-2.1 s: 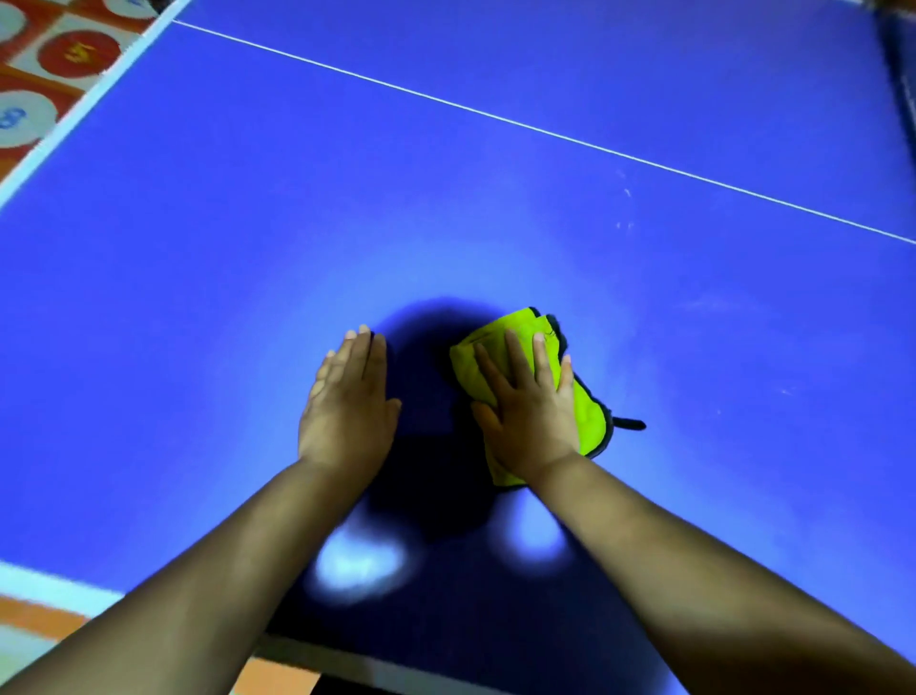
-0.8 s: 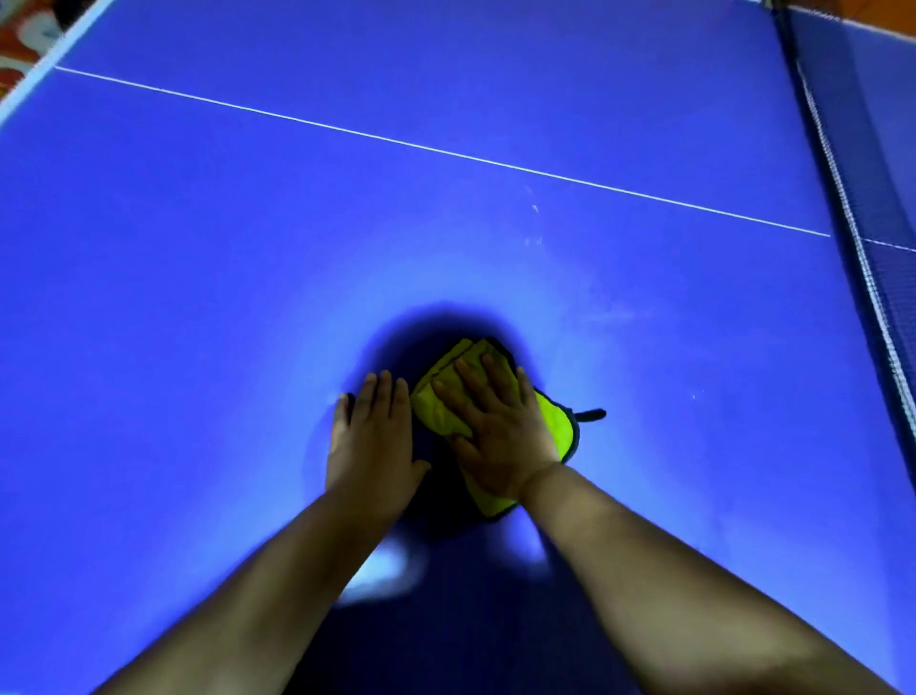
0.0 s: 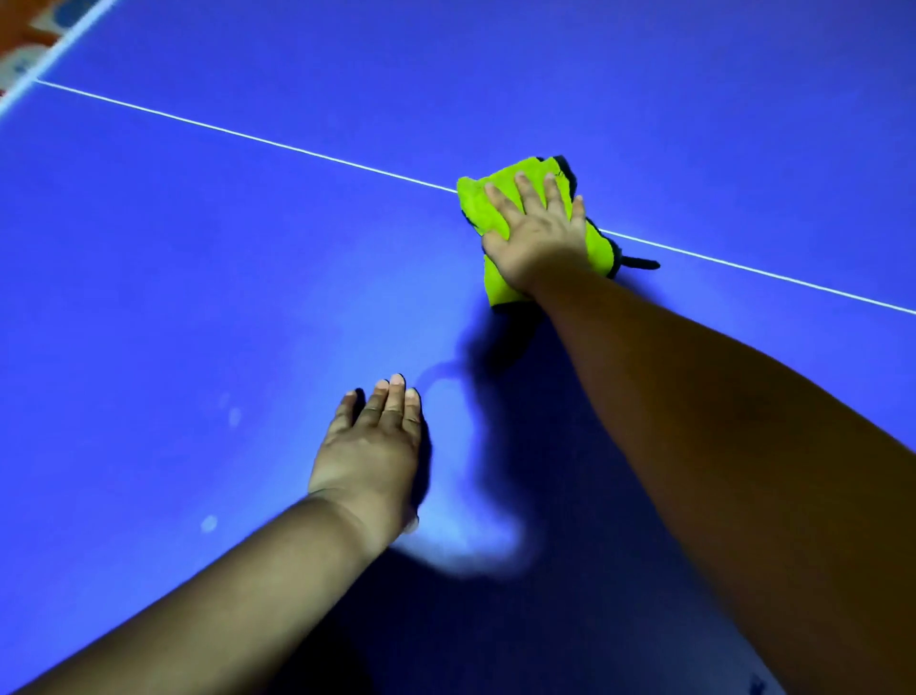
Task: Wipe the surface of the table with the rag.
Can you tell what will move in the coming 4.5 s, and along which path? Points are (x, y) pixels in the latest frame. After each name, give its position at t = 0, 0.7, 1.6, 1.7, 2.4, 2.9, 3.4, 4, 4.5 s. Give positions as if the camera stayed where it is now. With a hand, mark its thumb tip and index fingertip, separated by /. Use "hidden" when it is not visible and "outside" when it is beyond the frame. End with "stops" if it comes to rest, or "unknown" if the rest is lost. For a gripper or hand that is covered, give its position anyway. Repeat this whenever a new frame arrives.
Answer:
yellow-green rag with black trim: (532, 229) (545, 525) outside outside (602, 514) (645, 285) (715, 352) outside outside
left hand: (413, 492)/(416, 375) (403, 570)/(393, 472) outside outside (541, 652)/(529, 520) (563, 507)/(558, 429) (561, 545)/(554, 438) outside outside
right hand: (495, 236)/(499, 186) (480, 521)/(494, 446) outside outside (540, 508)/(558, 431) (591, 292)/(600, 237) (663, 364)/(666, 309) outside outside

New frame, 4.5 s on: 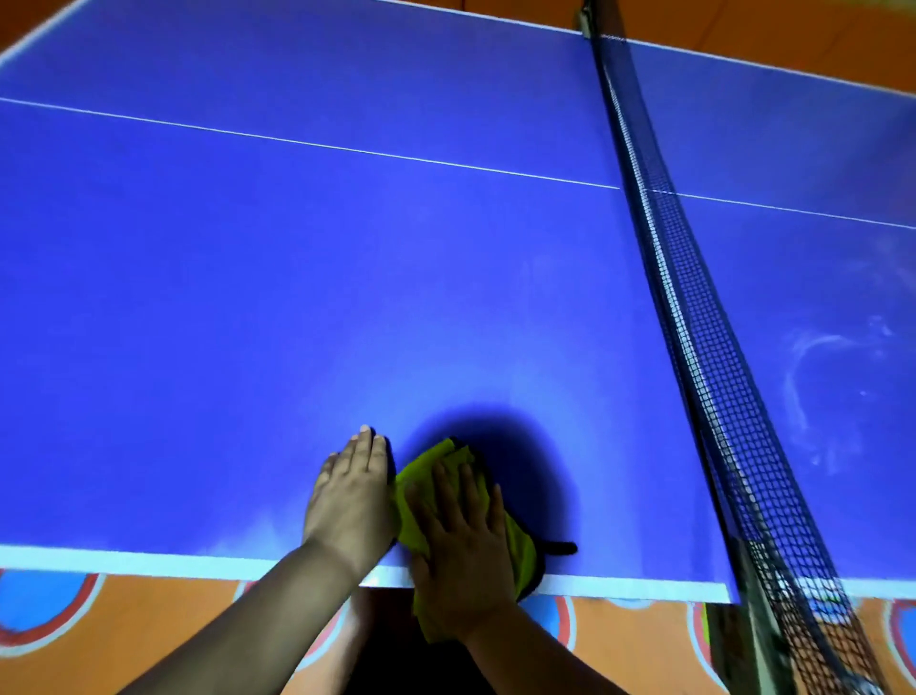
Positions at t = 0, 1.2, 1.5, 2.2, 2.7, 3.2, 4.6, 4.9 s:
yellow-green rag with black trim: (461, 535) (500, 209) (501, 179) (541, 278) (568, 445) (587, 518) (569, 191) (596, 242)
left hand: (387, 479)/(382, 415) (474, 275)/(461, 237) (470, 265)/(461, 238) (486, 294)/(463, 243) (491, 397)/(485, 381) (512, 427)/(506, 367) (514, 296)/(503, 234) (521, 300)/(503, 235)
right hand: (411, 563)/(412, 492) (470, 213)/(476, 184) (476, 177)/(475, 153) (515, 279)/(515, 249) (528, 456)/(537, 404) (537, 522)/(551, 460) (547, 192)/(545, 165) (569, 247)/(574, 215)

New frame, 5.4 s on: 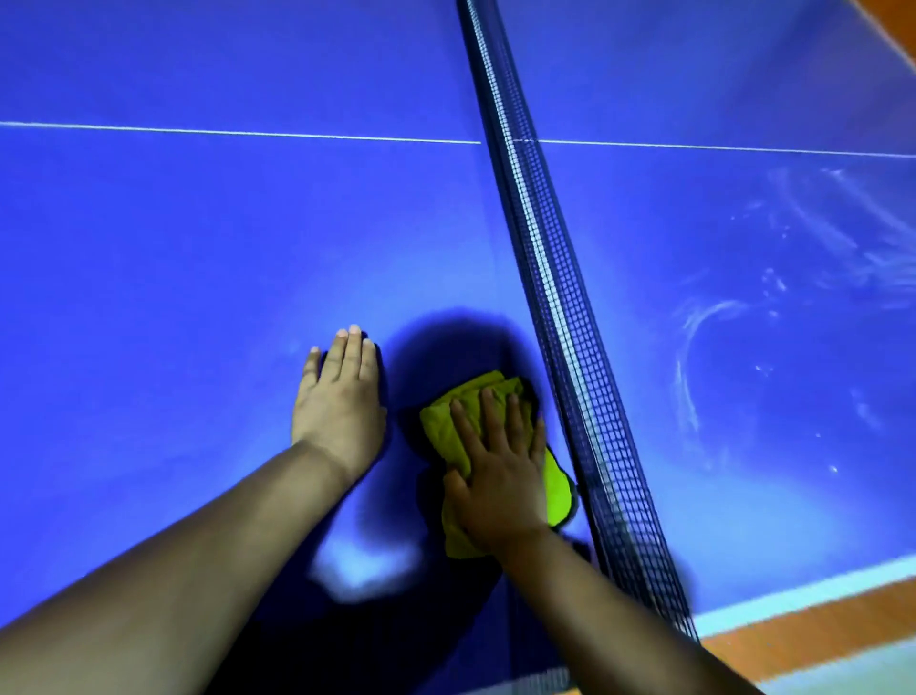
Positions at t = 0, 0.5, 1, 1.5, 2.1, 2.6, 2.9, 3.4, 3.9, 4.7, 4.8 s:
yellow-green rag with black trim: (495, 463) (540, 683) (529, 450) (486, 250) (463, 166) (317, 150) (179, 143) (52, 199) (304, 199) (476, 228) (445, 236)
left hand: (384, 392)/(365, 327) (409, 514)/(397, 434) (382, 387)/(372, 302) (358, 259)/(340, 173) (361, 250)/(336, 164) (162, 196)/(146, 147) (0, 186)/outside outside (207, 215)/(206, 182) (300, 231)/(292, 188) (257, 245)/(241, 196)
right hand: (449, 477)/(459, 408) outside/(507, 598) (481, 440)/(503, 407) (453, 224)/(473, 193) (431, 155)/(442, 120) (272, 130)/(299, 101) (117, 123)/(139, 88) outside (273, 199)/(275, 155) (439, 219)/(463, 183) (411, 221)/(437, 185)

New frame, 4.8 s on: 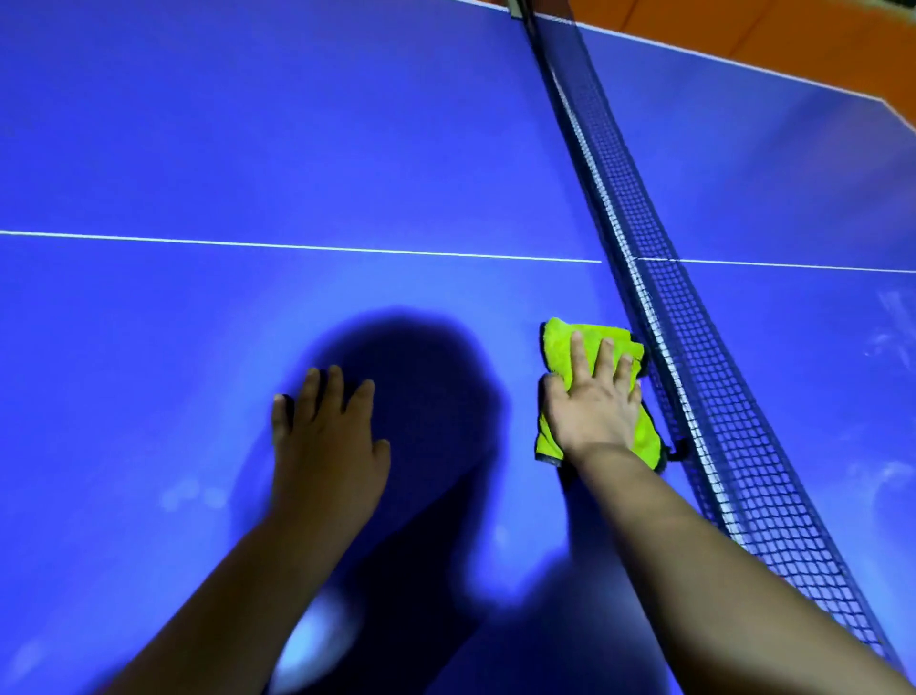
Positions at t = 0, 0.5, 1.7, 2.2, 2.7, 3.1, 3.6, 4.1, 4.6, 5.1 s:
yellow-green rag with black trim: (597, 397) (286, 396) (553, 459) (690, 490) (542, 582) (194, 629) outside outside (766, 685) outside
left hand: (384, 424)/(365, 358) outside (432, 599)/(418, 532) (525, 602)/(516, 536) outside/(168, 660) outside outside outside outside outside
right hand: (554, 376)/(581, 331) (212, 384)/(248, 323) (516, 465)/(520, 393) (644, 483)/(663, 427) (468, 549)/(515, 486) (86, 631)/(146, 529) outside outside/(489, 612) (712, 674)/(735, 601) outside

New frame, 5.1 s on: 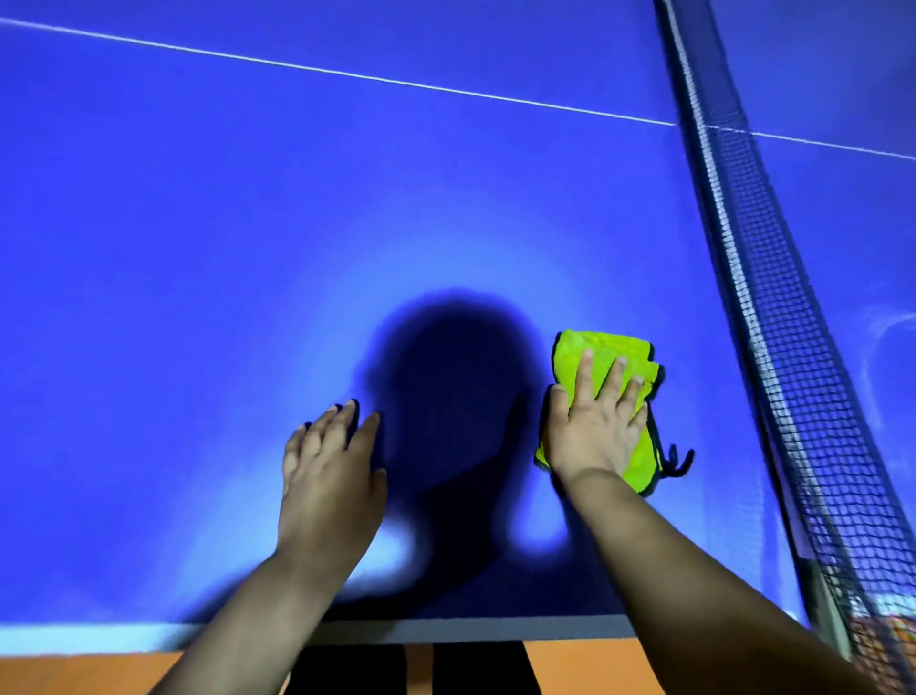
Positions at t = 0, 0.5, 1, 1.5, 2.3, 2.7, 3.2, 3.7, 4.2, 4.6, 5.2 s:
yellow-green rag with black trim: (601, 411) (291, 394) (266, 499) (645, 430) (673, 528) (426, 469) (187, 517) (511, 517) (768, 547) (721, 607) (325, 594)
left hand: (357, 483)/(354, 430) (81, 545)/(90, 483) (145, 566)/(137, 498) (480, 547)/(480, 484) (455, 572)/(461, 500) (182, 572)/(181, 507) (51, 650)/(21, 562) (362, 599)/(346, 510) (552, 577)/(559, 501) (456, 598)/(466, 514) outside
right hand: (551, 388)/(582, 348) (233, 401)/(265, 350) (239, 531)/(236, 469) (612, 433)/(611, 396) (630, 496)/(668, 458) (372, 453)/(407, 405) (133, 563)/(144, 493) (476, 536)/(479, 478) (730, 546)/(739, 493) (671, 576)/(704, 535) (249, 595)/(292, 529)

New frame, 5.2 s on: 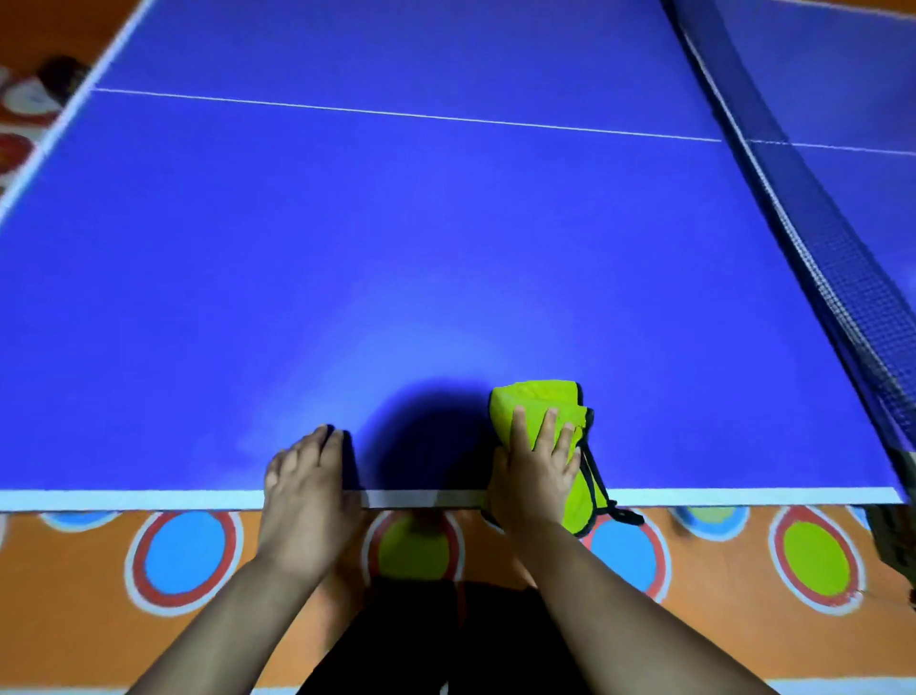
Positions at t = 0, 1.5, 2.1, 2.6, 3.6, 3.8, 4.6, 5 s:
yellow-green rag with black trim: (544, 454) (296, 449) (25, 434) outside (362, 374) (349, 369) outside (37, 333)
left hand: (341, 500)/(331, 450) (42, 459)/(73, 381) outside outside (88, 431)/(112, 381) (18, 432)/(32, 372) outside outside
right hand: (493, 454)/(505, 419) (278, 417)/(323, 385) outside/(39, 389) outside (334, 357)/(376, 323) (317, 346)/(362, 319) outside (4, 336)/(39, 298)

